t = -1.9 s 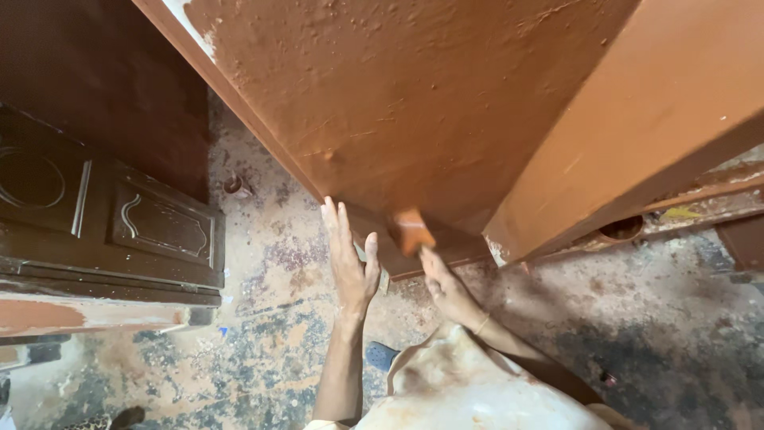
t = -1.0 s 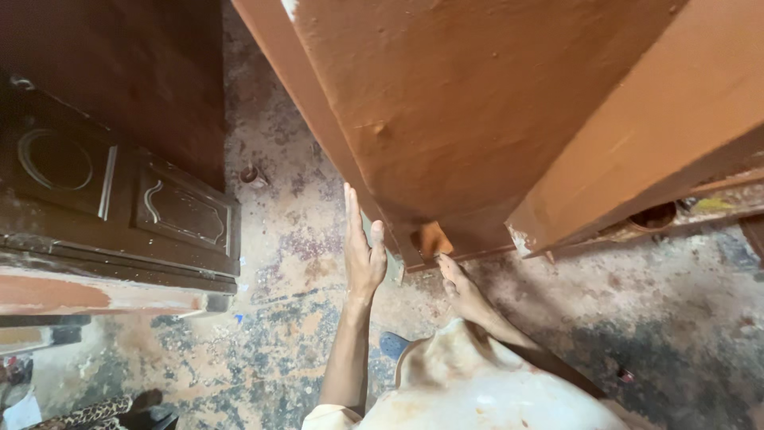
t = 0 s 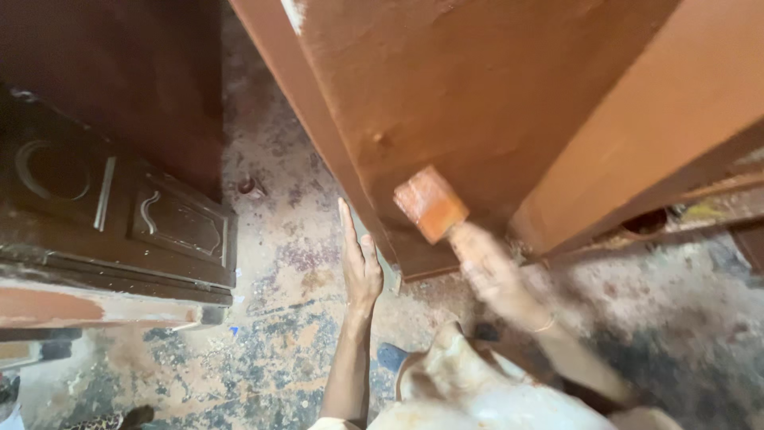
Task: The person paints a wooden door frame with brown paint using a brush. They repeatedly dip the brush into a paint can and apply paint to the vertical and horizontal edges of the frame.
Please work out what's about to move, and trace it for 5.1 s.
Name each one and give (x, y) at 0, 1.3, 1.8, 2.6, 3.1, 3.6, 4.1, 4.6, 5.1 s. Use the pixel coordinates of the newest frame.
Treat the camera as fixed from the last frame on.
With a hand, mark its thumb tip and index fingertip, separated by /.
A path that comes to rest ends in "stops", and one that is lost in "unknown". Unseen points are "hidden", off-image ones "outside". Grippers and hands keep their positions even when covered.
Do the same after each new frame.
wide paintbrush with wooden handle: (437, 213) (525, 159) (460, 218) (494, 219) (430, 256) (438, 237) (445, 235) (394, 255) (534, 207)
left hand: (366, 231)/(342, 202) (364, 235)/(338, 205) (365, 239)/(341, 210) (372, 240)/(357, 217) stops
right hand: (467, 263)/(467, 224) (516, 201)/(533, 178) (454, 251)/(454, 249) (495, 241)/(485, 253) (439, 277)/(437, 252) (431, 262)/(441, 244) (455, 267)/(456, 248) (413, 288)/(412, 269) (516, 246)/(528, 229)

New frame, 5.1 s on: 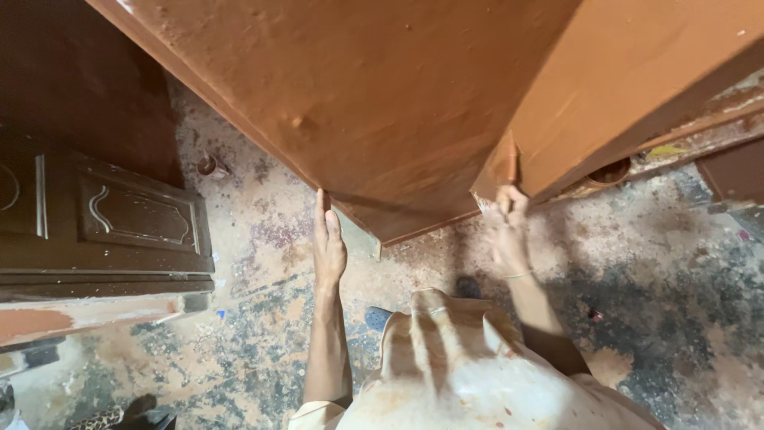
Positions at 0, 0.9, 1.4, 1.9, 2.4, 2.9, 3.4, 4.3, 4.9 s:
wide paintbrush with wooden handle: (511, 165) (390, 194) (464, 159) (518, 142) (542, 126) (459, 123) (357, 183) (491, 193) (508, 141)
right hand: (493, 207)/(505, 188) (402, 230)/(402, 217) (444, 211)/(458, 190) (483, 186)/(492, 184) (493, 177)/(512, 170) (458, 189)/(467, 169) (406, 206)/(397, 209) (492, 236)/(498, 199) (493, 203)/(510, 166)

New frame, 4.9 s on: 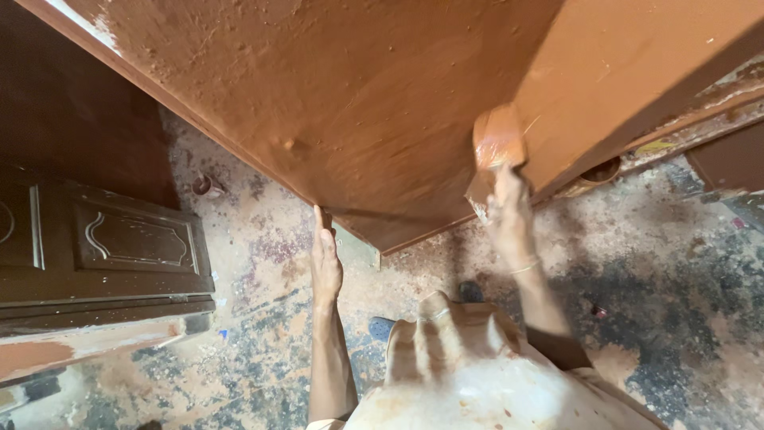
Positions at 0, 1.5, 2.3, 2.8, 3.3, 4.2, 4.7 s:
wide paintbrush with wooden handle: (500, 145) (473, 177) (442, 227) (446, 134) (410, 181) (419, 90) (384, 240)
left hand: (324, 229)/(315, 206) (328, 231)/(316, 207) (327, 228)/(315, 207) (333, 226)/(321, 204) (333, 225)/(324, 203) (343, 225)/(336, 200) (338, 231)/(331, 208)
right hand: (490, 207)/(504, 169) (490, 216)/(488, 182) (447, 245)/(446, 221) (484, 195)/(475, 149) (423, 225)/(421, 196) (459, 197)/(458, 120) (403, 268)/(394, 239)

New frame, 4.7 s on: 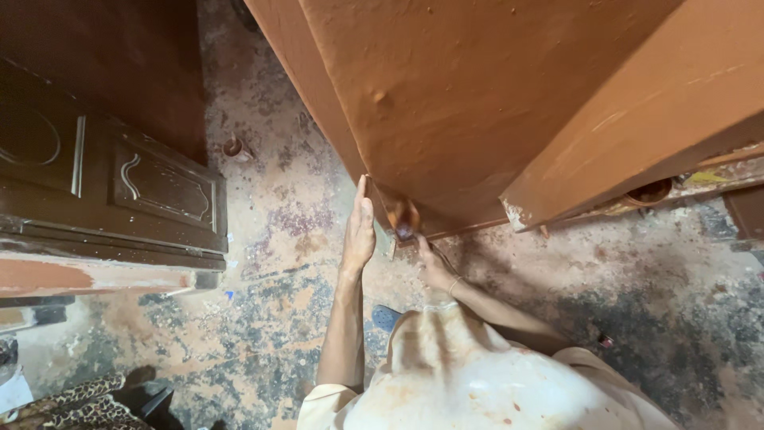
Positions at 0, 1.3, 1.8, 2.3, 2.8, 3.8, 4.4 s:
wide paintbrush with wooden handle: (407, 222) (479, 226) (636, 188) (644, 189) (654, 195) outside outside
left hand: (367, 200)/(363, 178) (419, 216)/(407, 191) (500, 213)/(487, 187) (527, 212)/(517, 186) (553, 220)/(536, 192) outside/(748, 202) outside/(753, 167)
right hand: (420, 253)/(417, 223) (495, 269)/(492, 234) (661, 253)/(659, 217) (628, 243)/(643, 216) (677, 254)/(675, 223) outside outside

